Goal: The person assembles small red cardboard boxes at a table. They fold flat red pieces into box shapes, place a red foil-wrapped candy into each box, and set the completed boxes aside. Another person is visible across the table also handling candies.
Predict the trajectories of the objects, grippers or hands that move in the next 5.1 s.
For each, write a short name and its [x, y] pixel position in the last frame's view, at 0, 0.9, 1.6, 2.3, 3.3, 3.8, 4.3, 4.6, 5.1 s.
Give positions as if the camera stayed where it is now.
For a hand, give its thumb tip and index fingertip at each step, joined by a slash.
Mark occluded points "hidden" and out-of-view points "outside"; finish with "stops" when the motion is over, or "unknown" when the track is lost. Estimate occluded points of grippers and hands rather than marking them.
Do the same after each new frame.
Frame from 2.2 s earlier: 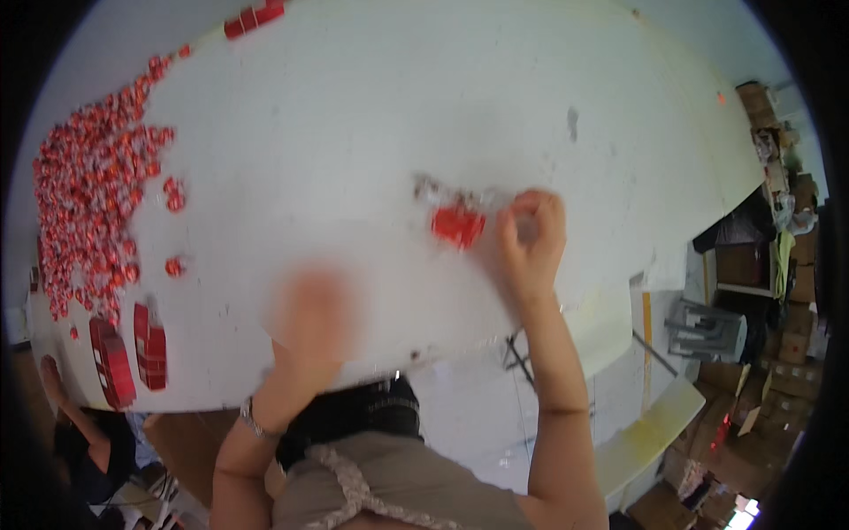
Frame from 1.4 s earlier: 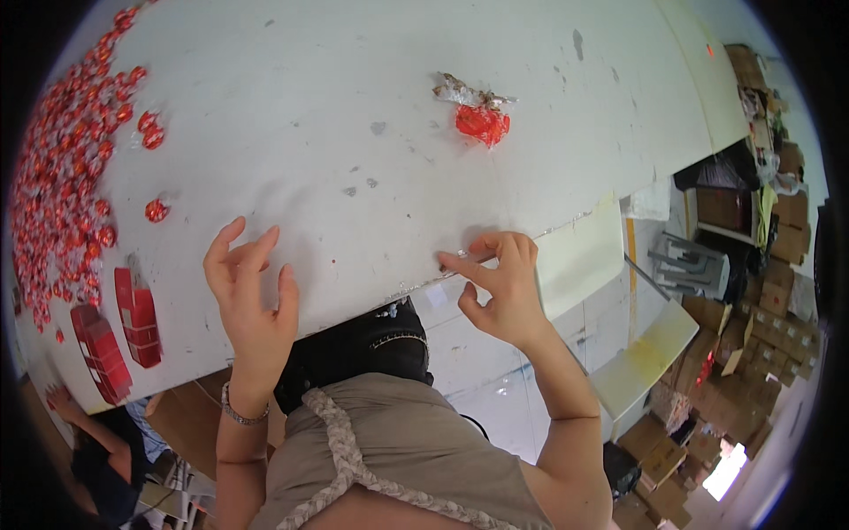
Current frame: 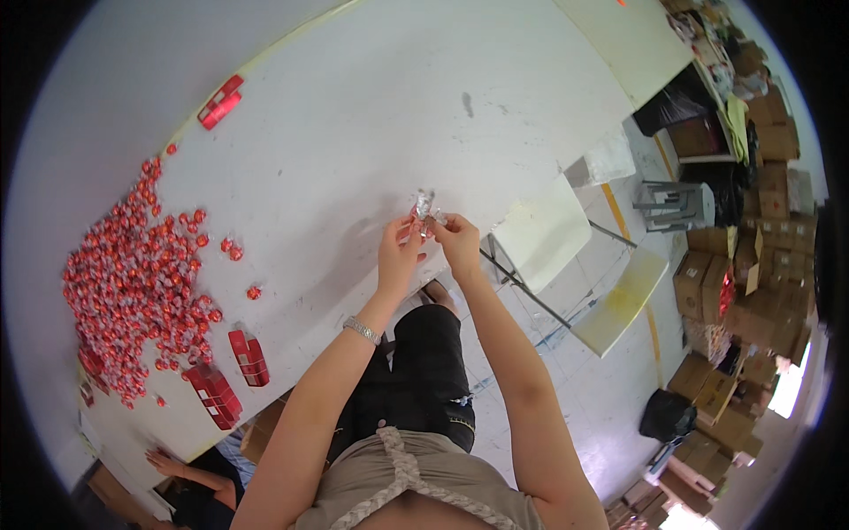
crumpled red and clear candy wrappers: [422, 219] [690, 343] [731, 313] [790, 243] hidden hidden hidden hidden hidden
left hand: [418, 229]/[414, 220] [676, 342]/[678, 336] [721, 314]/[724, 312] [682, 258]/[679, 250] [705, 292]/[704, 292] [636, 358]/[630, 364] [537, 434]/[529, 441] [417, 443]/[397, 451] [286, 398]/[288, 366]
right hand: [430, 220]/[434, 218] [680, 350]/[680, 344] [726, 318]/[724, 315] [787, 247]/[789, 248] [680, 252]/[676, 249] [673, 271]/[670, 269] [569, 303]/[573, 303] [581, 279]/[574, 264] [282, 192]/[272, 209]

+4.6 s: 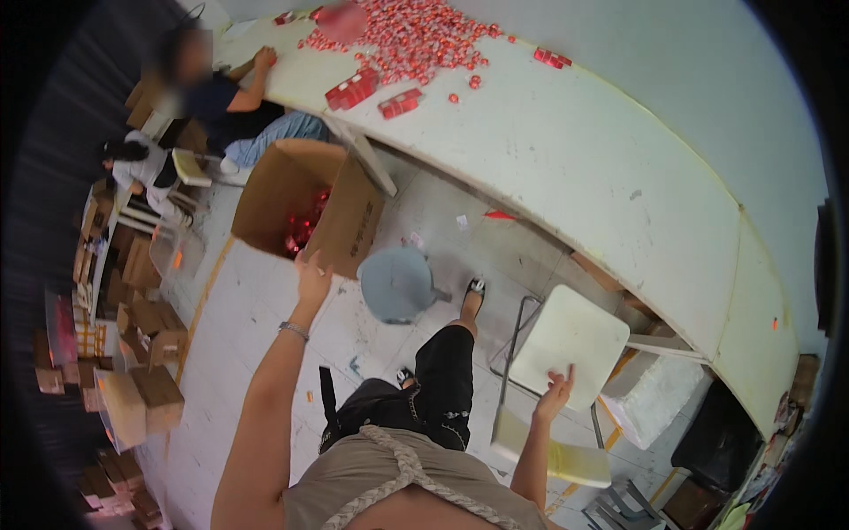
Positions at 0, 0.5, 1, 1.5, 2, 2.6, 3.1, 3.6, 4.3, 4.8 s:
small red cardboard box: [399, 103] [399, 103] [399, 103] [404, 105] [422, 119] [431, 118] [459, 129] [422, 120] hidden hidden
red foil-wrapped candy: [474, 85] [474, 85] [474, 85] [476, 89] [424, 89] hidden hidden hidden hidden hidden
left hand: [331, 268]/[318, 250] [395, 110]/[426, 107] [425, 132]/[414, 126] [406, 108]/[402, 97] [421, 128]/[431, 117] [438, 118]/[438, 99] [469, 124]/[474, 112] [425, 122]/[422, 104] [326, 146]/[325, 146] [384, 106]/[371, 83]
right hand: [559, 375]/[567, 365] [532, 93]/[514, 98] [472, 103]/[481, 98] [473, 101]/[478, 93] [428, 93]/[431, 87] [426, 114]/[438, 116] [473, 109]/[474, 112] [433, 105]/[431, 106] [421, 94]/[418, 78] [561, 74]/[573, 65]

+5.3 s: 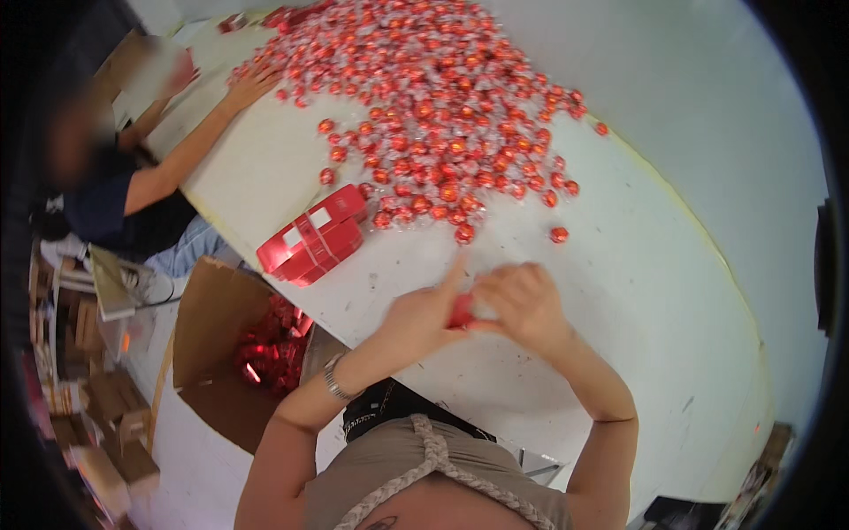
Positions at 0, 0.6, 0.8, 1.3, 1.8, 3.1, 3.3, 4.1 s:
small red cardboard box: [460, 311] [391, 317] [420, 298] [449, 309] [454, 316] [424, 360] [369, 360] hidden
stack of flat red box blanks: [313, 236] [313, 236] [313, 236] [313, 236] [313, 236] [313, 236] [313, 236] [360, 307]
red foil-wrapped candies: hidden [487, 196] [507, 244] [473, 294] hidden hidden hidden hidden
left hand: [463, 336]/[461, 281] [402, 319]/[377, 274] [433, 310]/[405, 263] [466, 334]/[452, 274] [462, 326]/[443, 275] [420, 349]/[421, 320] [374, 355]/[372, 340] [367, 319]/[346, 293]
right hand: [488, 312]/[486, 288] [471, 193]/[486, 176] [482, 247]/[495, 228] [460, 305]/[471, 275] [479, 312]/[484, 281] [447, 340]/[440, 322] [396, 346]/[386, 327] [391, 328]/[384, 324]

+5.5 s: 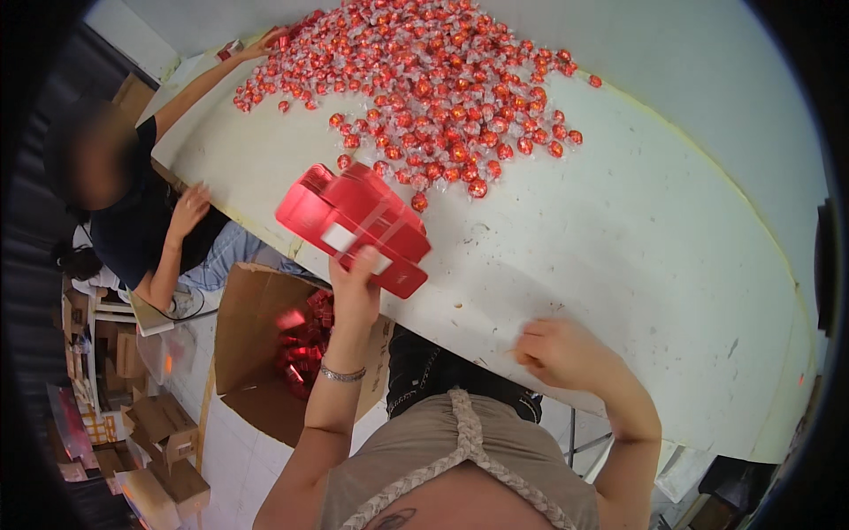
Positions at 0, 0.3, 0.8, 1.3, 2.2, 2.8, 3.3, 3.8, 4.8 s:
stack of flat red box blanks: [356, 228] [536, 283] [609, 256] [600, 237] stops
small red cardboard box: hidden hidden hidden hidden [466, 265] [484, 291] [467, 301] [448, 303] [467, 293]
left hand: [372, 246]/[363, 221] [526, 290]/[528, 290] [553, 238]/[542, 180] [589, 222]/[571, 190] [447, 243]/[434, 195] [484, 303]/[466, 249] [474, 318]/[464, 275] [463, 314]/[451, 276] [474, 299]/[460, 251]
right hand: [531, 377]/[530, 378] [614, 386]/[601, 375] [616, 279]/[615, 241] [625, 238]/[626, 242] [462, 294]/[467, 251] [480, 288]/[486, 277] [478, 290]/[474, 287] [463, 287]/[457, 265] [486, 267]/[475, 251]

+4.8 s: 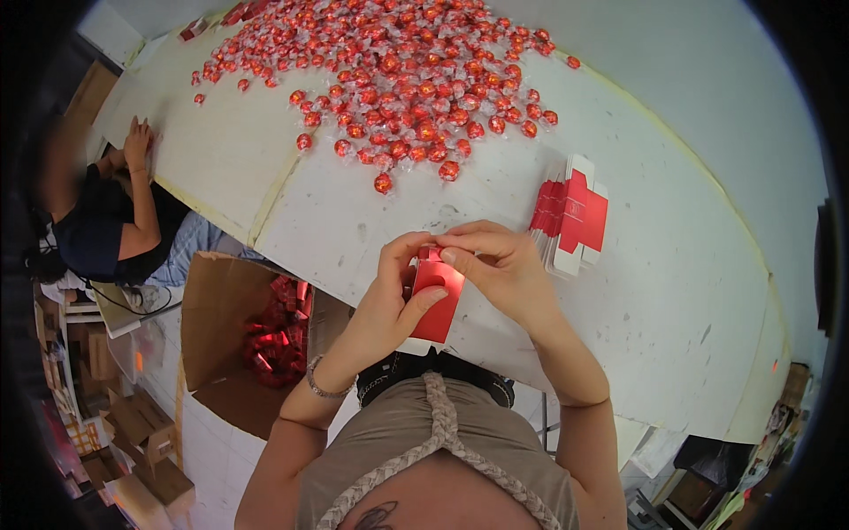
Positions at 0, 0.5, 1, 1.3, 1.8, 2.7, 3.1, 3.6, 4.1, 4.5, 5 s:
small red cardboard box: [434, 297] [663, 142] [704, 171] stops
small red cardboard box: hidden hidden [576, 216] [514, 236] [499, 242] [490, 277] [535, 234] [641, 98] stops
small red cardboard box: hidden hidden hidden hidden hidden hidden hidden [563, 216] [499, 234] [496, 259] [486, 274]
left hand: [439, 290]/[423, 239] [457, 242]/[471, 224] [498, 239]/[509, 226] [497, 190]/[494, 162] [476, 211]/[477, 164] [490, 273]/[473, 218] [478, 260]/[465, 212] [510, 212]/[513, 184] [486, 227]/[478, 160] [498, 262]/[490, 201] [490, 277]/[469, 209]
right hand: [452, 256]/[440, 239] [586, 216]/[605, 202] [596, 220]/[597, 225] [545, 265]/[553, 258] [472, 256]/[514, 199] [505, 237]/[500, 219] [577, 217]/[581, 191] [568, 237]/[577, 230] [477, 256]/[515, 194] [501, 224]/[506, 217] [506, 225]/[501, 215]

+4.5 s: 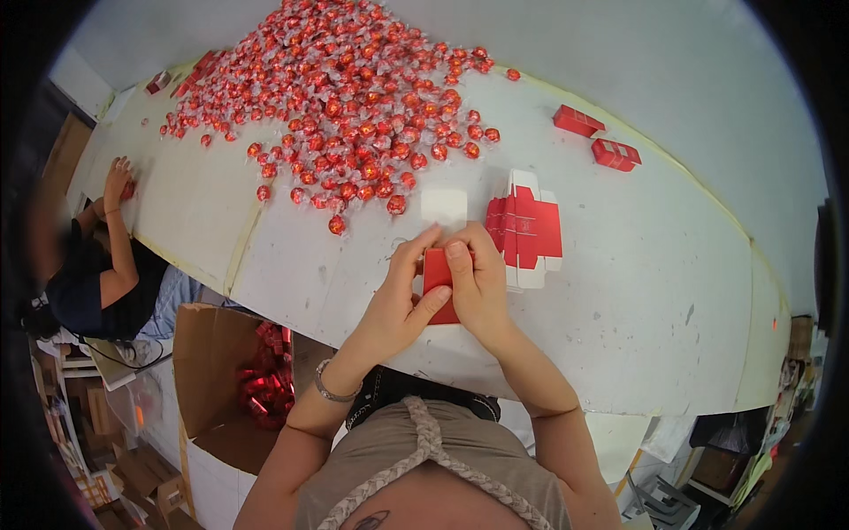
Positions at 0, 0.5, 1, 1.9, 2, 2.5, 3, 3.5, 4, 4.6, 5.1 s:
small red cardboard box: [442, 284] [431, 300] [430, 302] [573, 132] stops
small red cardboard box: hidden hidden hidden [452, 272] [447, 260] [423, 282] [421, 250] [403, 246] [396, 241] [416, 276] [410, 300]
left hand: [442, 286]/[428, 231] [435, 302]/[407, 242] [433, 300]/[424, 253] [429, 237]/[427, 205] [423, 244]/[418, 202] [411, 252]/[405, 196] [417, 252]/[408, 193] [402, 245]/[376, 181] [403, 249]/[369, 173] [423, 281]/[390, 218] [413, 282]/[401, 252]
right hand: [440, 250]/[445, 243] [442, 251]/[438, 242] [440, 276]/[435, 269] [456, 282]/[464, 253] [438, 289]/[453, 234] [422, 293]/[430, 242] [418, 274]/[423, 239] [423, 277]/[419, 248] [412, 274]/[411, 234] [423, 249]/[436, 212] [423, 250]/[416, 240]

